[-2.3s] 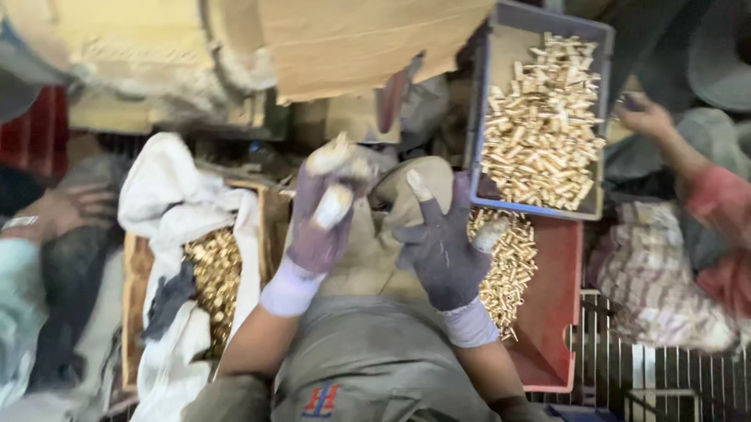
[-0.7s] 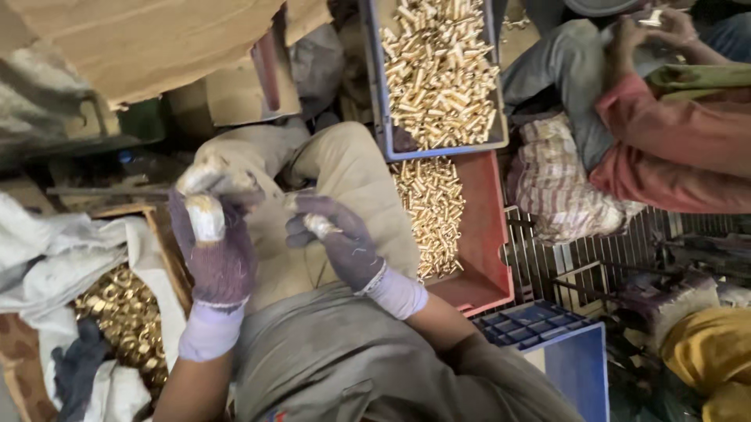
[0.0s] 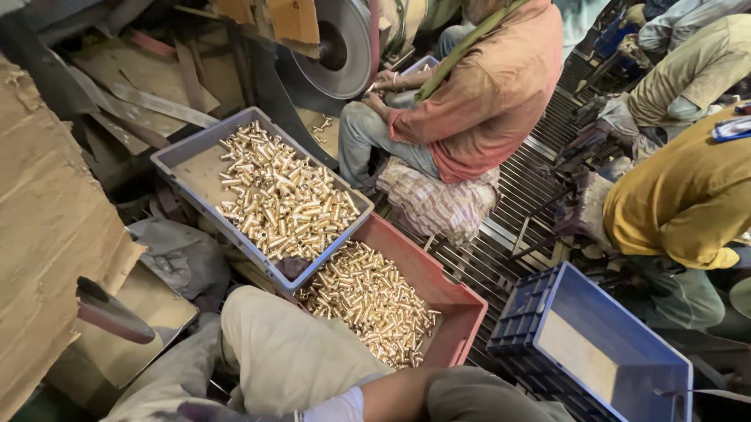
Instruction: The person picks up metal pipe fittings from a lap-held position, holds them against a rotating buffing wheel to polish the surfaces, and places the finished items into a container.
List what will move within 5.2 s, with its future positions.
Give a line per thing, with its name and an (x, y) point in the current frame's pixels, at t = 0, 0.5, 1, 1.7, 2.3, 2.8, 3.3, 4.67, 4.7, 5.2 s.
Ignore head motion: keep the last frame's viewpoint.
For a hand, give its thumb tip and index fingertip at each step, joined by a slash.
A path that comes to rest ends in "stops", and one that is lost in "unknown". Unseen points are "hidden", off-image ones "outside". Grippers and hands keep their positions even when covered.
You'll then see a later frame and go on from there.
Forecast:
brass tee pipe fitting: hidden hidden hidden hidden hidden hidden hidden (290, 228) (290, 228) (295, 306)
right hand: outside/(217, 413) outside (224, 412)/(186, 417) (218, 407)/(187, 380) (251, 370)/(233, 371) (335, 232)/(334, 218) (298, 248)/(290, 222) (290, 239)/(287, 225) (291, 238)/(289, 223) (308, 300)/(293, 291)

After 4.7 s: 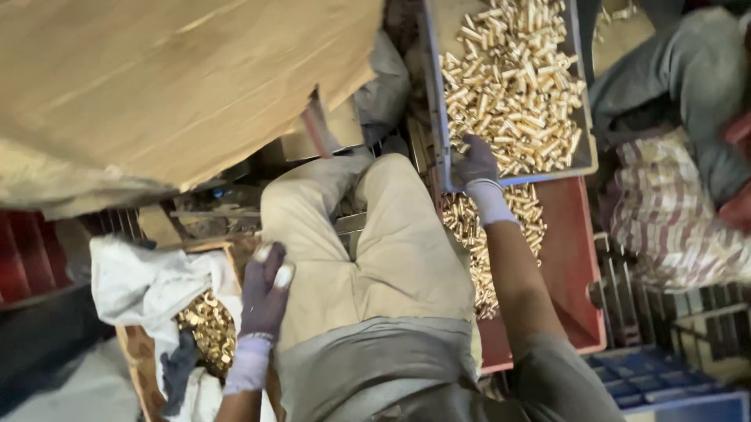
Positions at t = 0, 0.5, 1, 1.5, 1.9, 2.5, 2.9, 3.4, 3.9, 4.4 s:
brass tee pipe fitting: (460, 147) (429, 234) (347, 291) (353, 277) (350, 239) (331, 172) (332, 169) (330, 170) (332, 173) (340, 176)
left hand: (286, 276)/(276, 252) (292, 284)/(289, 267) (331, 304)/(333, 266) (341, 287)/(335, 258) (331, 251)/(338, 223) (320, 182)/(325, 173) (319, 176)/(323, 170) (319, 175)/(323, 167) (319, 175)/(324, 169) (322, 184)/(326, 174)
right hand: (454, 157)/(463, 141) (445, 240)/(436, 219) (366, 296)/(357, 276) (367, 285)/(361, 263) (363, 247)/(360, 233) (342, 178)/(337, 166) (341, 172)/(343, 159) (338, 165)/(338, 155) (339, 164)/(339, 167) (346, 174)/(349, 176)

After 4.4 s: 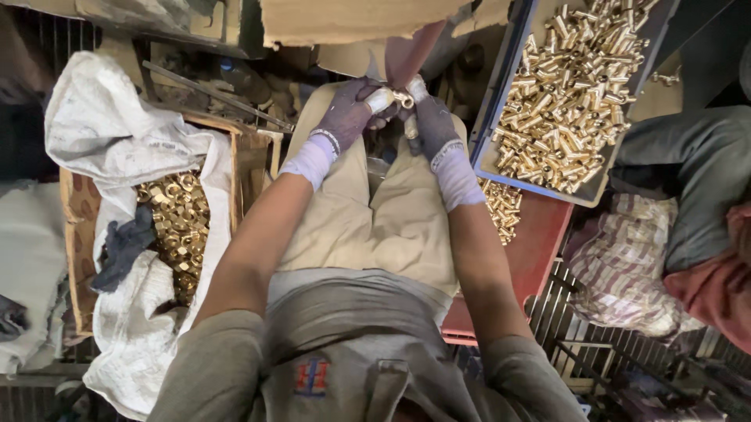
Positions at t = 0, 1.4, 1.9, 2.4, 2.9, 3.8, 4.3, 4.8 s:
brass tee pipe fitting: (401, 98) (399, 95) (391, 79) (391, 82) (388, 79) (412, 112) hidden hidden
left hand: (385, 99)/(390, 90) (385, 96)/(392, 86) (379, 82)/(381, 74) (379, 80)/(382, 75) (380, 79)/(382, 74) (406, 107)/(406, 96) (373, 133)/(374, 117) (343, 125)/(341, 113)
right hand: (408, 99)/(404, 103) (413, 109)/(408, 83) (398, 86)/(403, 74) (399, 90)/(403, 68) (397, 88)/(402, 72) (419, 128)/(421, 119) (495, 205)/(504, 209) (499, 130)/(500, 121)

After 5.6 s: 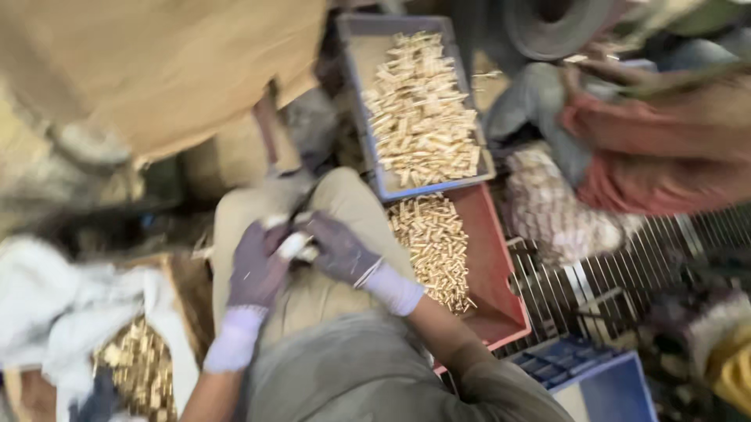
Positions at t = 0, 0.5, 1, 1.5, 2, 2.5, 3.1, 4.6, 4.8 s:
brass tee pipe fitting: (312, 217) (310, 212) (277, 174) (278, 175) (278, 174) (276, 172) (277, 170) (320, 267) (302, 233)
left hand: (297, 243)/(285, 230) (297, 230)/(294, 206) (268, 179)/(273, 172) (267, 176)/(270, 173) (270, 178)/(271, 171) (268, 177)/(271, 174) (258, 169)/(265, 166) (291, 280)/(283, 249) (276, 247)/(265, 216)
right hand: (303, 253)/(296, 227) (316, 223)/(318, 198) (298, 179)/(277, 162) (283, 166)/(284, 165) (288, 179)/(279, 165) (287, 173)/(282, 162) (286, 159)/(282, 164) (334, 277)/(333, 256) (327, 237)/(316, 223)

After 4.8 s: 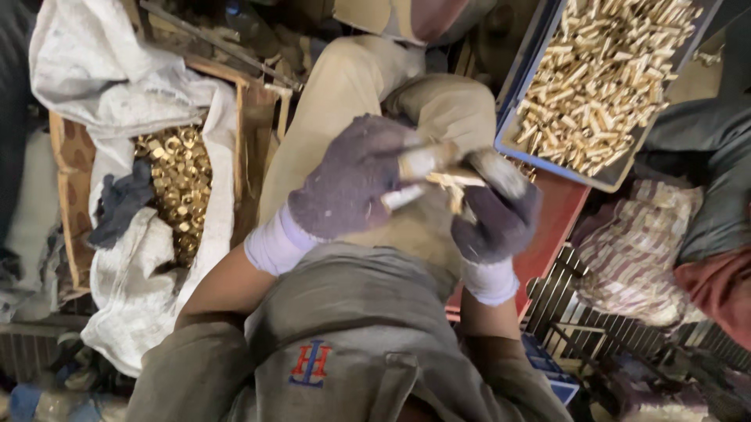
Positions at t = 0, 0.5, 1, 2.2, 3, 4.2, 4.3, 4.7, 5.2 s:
brass tee pipe fitting: (454, 185) (416, 61) (411, 63) (460, 153) (504, 208) hidden hidden hidden hidden
brass tee pipe fitting: hidden hidden hidden hidden hidden hidden hidden (465, 155) (433, 157)
left hand: (420, 185)/(440, 150) (405, 67)/(399, 41) (403, 62)/(396, 48) (432, 164)/(432, 123) (454, 198)/(457, 179) (374, 128)/(369, 112) unknown
right hand: (466, 198)/(474, 182) (429, 70)/(431, 56) (429, 61)/(432, 48) (475, 158)/(471, 152) (512, 227)/(531, 210) (524, 138)/(551, 123) (533, 149)/(558, 128) (451, 170)/(484, 148) (433, 177)/(449, 138)

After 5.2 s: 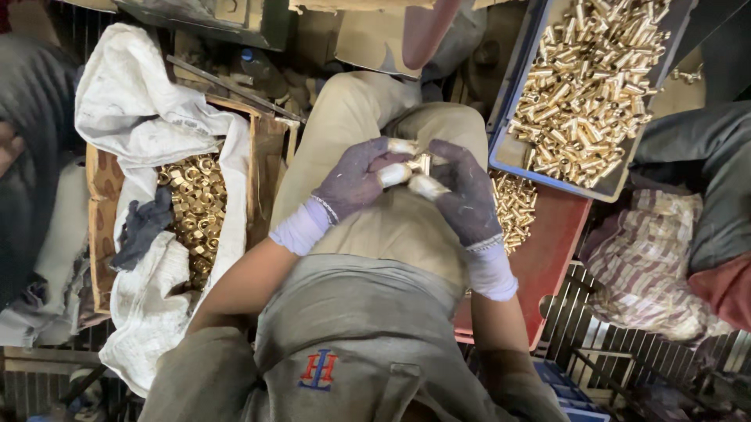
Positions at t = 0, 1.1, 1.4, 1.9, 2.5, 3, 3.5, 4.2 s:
brass tee pipe fitting: (420, 164) (402, 74) (399, 83) (402, 77) (404, 90) (398, 87) (452, 197) (433, 147)
left hand: (403, 172)/(414, 151) (390, 79)/(386, 62) (391, 81)/(386, 66) (391, 82)/(387, 69) (392, 80)/(390, 70) (387, 79)/(387, 66) (408, 198)/(424, 150) (399, 156)/(401, 118)
right hand: (421, 182)/(434, 147) (405, 82)/(413, 70) (415, 71)/(415, 69) (408, 87)/(411, 68) (419, 81)/(410, 83) (420, 81)/(413, 94) (440, 218)/(478, 186) (439, 155)/(454, 135)

